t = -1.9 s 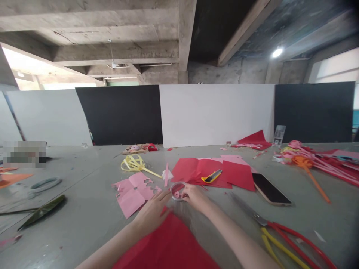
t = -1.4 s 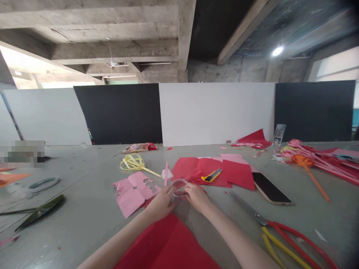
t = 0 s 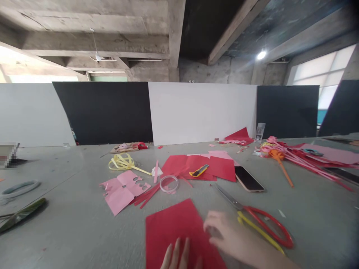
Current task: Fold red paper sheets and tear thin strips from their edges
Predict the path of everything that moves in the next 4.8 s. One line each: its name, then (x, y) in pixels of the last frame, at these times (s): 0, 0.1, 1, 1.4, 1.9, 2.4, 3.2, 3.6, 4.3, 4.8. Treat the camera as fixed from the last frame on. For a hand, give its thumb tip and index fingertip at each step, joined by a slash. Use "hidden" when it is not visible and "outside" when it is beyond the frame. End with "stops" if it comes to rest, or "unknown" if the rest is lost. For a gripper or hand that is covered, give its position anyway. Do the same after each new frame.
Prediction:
large red paper sheet: (178, 238) (190, 237) (188, 216) stops
right hand: (216, 242)/(206, 238) (220, 254)/(202, 237) (203, 254)/(201, 244) (200, 247)/(201, 250) (199, 247)/(201, 249) (199, 248)/(201, 248) (200, 244)/(201, 250) (198, 241)/(203, 245) (201, 237)/(206, 241) (202, 237)/(206, 242)

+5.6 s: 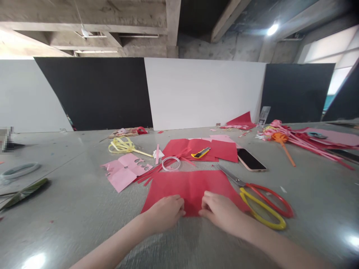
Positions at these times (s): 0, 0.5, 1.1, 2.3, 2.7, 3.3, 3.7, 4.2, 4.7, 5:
large red paper sheet: (191, 191) (191, 191) (190, 191) (187, 192) (186, 192) (186, 193) (184, 194) (179, 201) stops
left hand: (183, 210)/(182, 215) (184, 211)/(176, 212) (188, 211)/(188, 215) (184, 214)/(187, 220) (184, 213)/(186, 219) (222, 267)/(212, 221) (213, 256)/(209, 223) (216, 263)/(207, 222) (214, 263)/(206, 220) (217, 268)/(208, 221)
right hand: (203, 211)/(207, 212) (201, 211)/(211, 212) (203, 211)/(212, 212) (212, 211)/(217, 213) (212, 210)/(218, 213) (213, 209)/(217, 213) (223, 209)/(225, 214) (213, 212)/(219, 217) (213, 215)/(219, 219) (213, 216)/(219, 219)

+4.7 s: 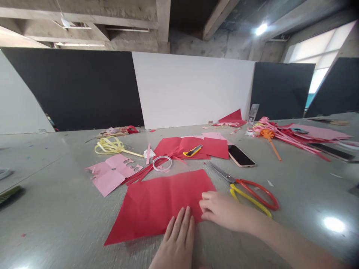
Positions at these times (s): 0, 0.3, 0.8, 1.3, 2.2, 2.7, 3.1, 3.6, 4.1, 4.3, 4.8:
left hand: (205, 263)/(197, 219) (207, 268)/(199, 220) outside/(201, 218) unknown
right hand: (204, 214)/(210, 217) (204, 215)/(209, 217) (208, 214)/(214, 217) (215, 209)/(221, 214) (217, 210)/(222, 214) (223, 208)/(227, 214) (218, 209)/(227, 215) (217, 209)/(226, 211) (225, 208)/(230, 213) (224, 207)/(230, 213) (224, 208)/(230, 203)

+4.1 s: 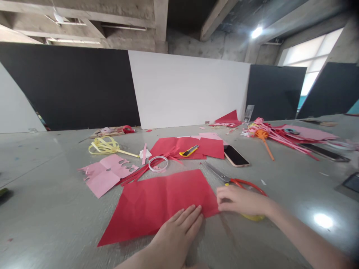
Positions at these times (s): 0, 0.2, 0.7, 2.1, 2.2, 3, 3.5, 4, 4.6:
large red paper sheet: (164, 202) (164, 202) (164, 202) (176, 196) stops
right hand: (219, 207)/(225, 213) (219, 207)/(224, 212) (218, 207)/(225, 202) (208, 211)/(212, 214) (209, 211)/(212, 214) (176, 219)/(182, 220) (177, 217)/(182, 220) stops

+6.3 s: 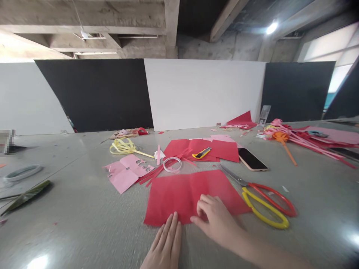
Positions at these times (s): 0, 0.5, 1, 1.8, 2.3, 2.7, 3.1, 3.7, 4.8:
left hand: (165, 251)/(181, 225) (162, 256)/(170, 227) (176, 255)/(170, 222) (162, 221)/(161, 227) (162, 222)/(160, 228) (161, 222)/(159, 227) (161, 220)/(162, 220) (177, 247)/(192, 230) (156, 241)/(151, 232)

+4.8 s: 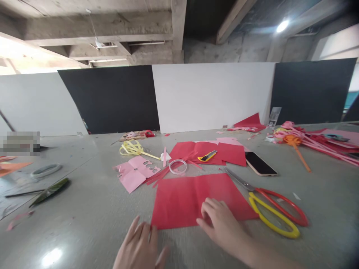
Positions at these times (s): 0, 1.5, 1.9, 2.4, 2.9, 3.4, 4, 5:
large red paper sheet: (196, 199) (191, 193) (190, 193) (189, 193) (188, 194) (188, 194) (192, 193) (192, 195)
left hand: (162, 239)/(157, 231) (199, 241)/(203, 212) (206, 256)/(204, 213) (209, 258)/(202, 212) (211, 254)/(203, 213) (206, 255)/(203, 214) (179, 216)/(180, 217) (154, 217)/(146, 216)
right hand: (202, 218)/(205, 220) (219, 210)/(218, 211) (212, 217)/(207, 203) (211, 238)/(202, 209) (227, 227)/(220, 204) (234, 221)/(235, 203) (244, 205)/(246, 215) (245, 207)/(252, 219)

